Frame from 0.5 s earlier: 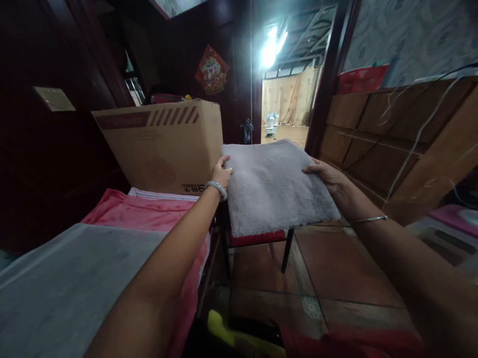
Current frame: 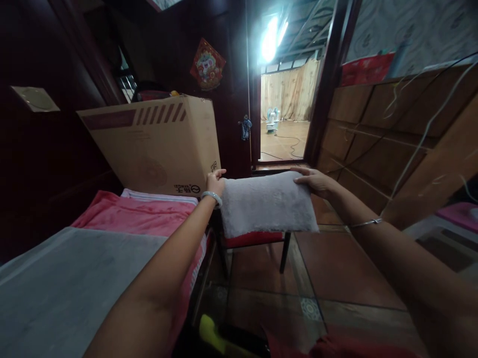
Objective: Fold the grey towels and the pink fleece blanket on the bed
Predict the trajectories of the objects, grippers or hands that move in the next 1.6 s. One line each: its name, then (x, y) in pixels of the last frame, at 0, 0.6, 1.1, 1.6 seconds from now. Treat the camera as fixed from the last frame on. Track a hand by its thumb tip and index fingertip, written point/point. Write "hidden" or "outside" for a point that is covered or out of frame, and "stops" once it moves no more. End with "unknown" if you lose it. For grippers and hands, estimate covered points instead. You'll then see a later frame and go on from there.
left hand: (223, 183)/(227, 172) (244, 191)/(241, 175) (248, 204)/(243, 186) (238, 206)/(236, 187)
right hand: (293, 181)/(288, 168) (277, 197)/(273, 171) (278, 199)/(271, 176) (291, 198)/(282, 176)

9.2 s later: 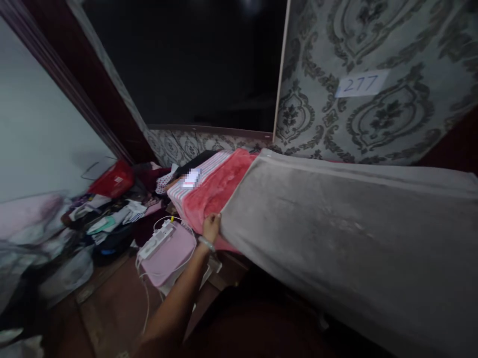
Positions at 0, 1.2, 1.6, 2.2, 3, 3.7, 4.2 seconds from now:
large grey plush towel: (351, 229) (349, 246) (357, 234) (322, 213) stops
left hand: (219, 211)/(219, 219) (226, 216)/(222, 211) (222, 214)/(217, 209) (261, 178)/(258, 171) (271, 162)/(268, 156) (265, 156)/(262, 151) unknown

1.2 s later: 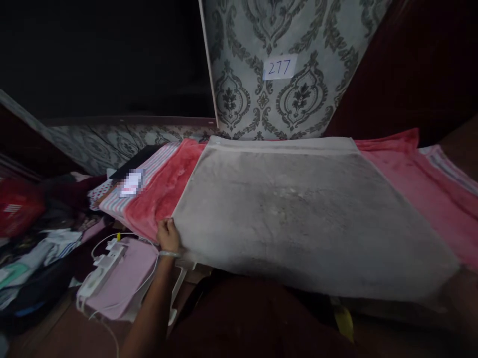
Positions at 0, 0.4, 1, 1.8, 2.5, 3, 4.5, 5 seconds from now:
large grey plush towel: (291, 211) (294, 199) (283, 192) stops
left hand: (184, 217)/(178, 213) (178, 217)/(172, 213) (214, 170)/(211, 162) (221, 152)/(218, 146) (215, 146)/(212, 142) unknown

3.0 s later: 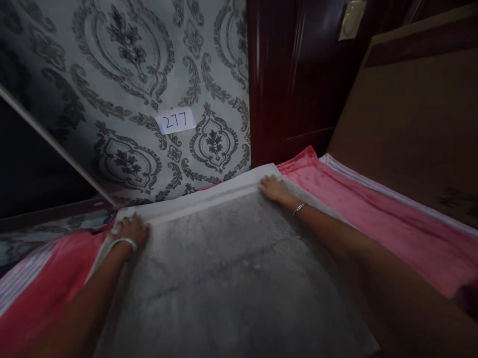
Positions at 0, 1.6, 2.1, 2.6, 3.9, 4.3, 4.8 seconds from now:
right hand: (258, 190)/(257, 185) (280, 322)/(271, 285) (394, 309)/(382, 275) (414, 275)/(395, 252) (302, 244)/(297, 227) (282, 224)/(280, 211) (274, 232)/(271, 218)

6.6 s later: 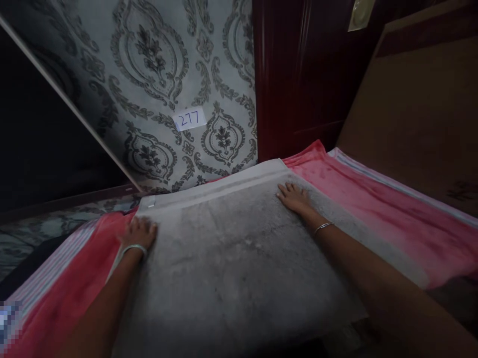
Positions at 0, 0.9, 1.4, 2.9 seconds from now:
right hand: (276, 192)/(277, 185) (276, 176)/(276, 170) (278, 198)/(276, 189) (356, 253)/(348, 234)

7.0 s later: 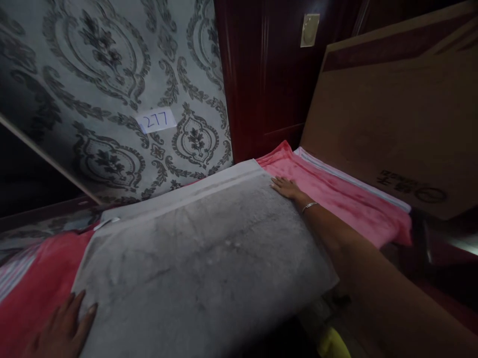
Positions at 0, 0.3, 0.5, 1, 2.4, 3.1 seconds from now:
right hand: (271, 185)/(272, 179) (295, 198)/(293, 188) (278, 193)/(278, 183) (211, 286)/(199, 262) (266, 263)/(258, 243) (268, 265)/(260, 246)

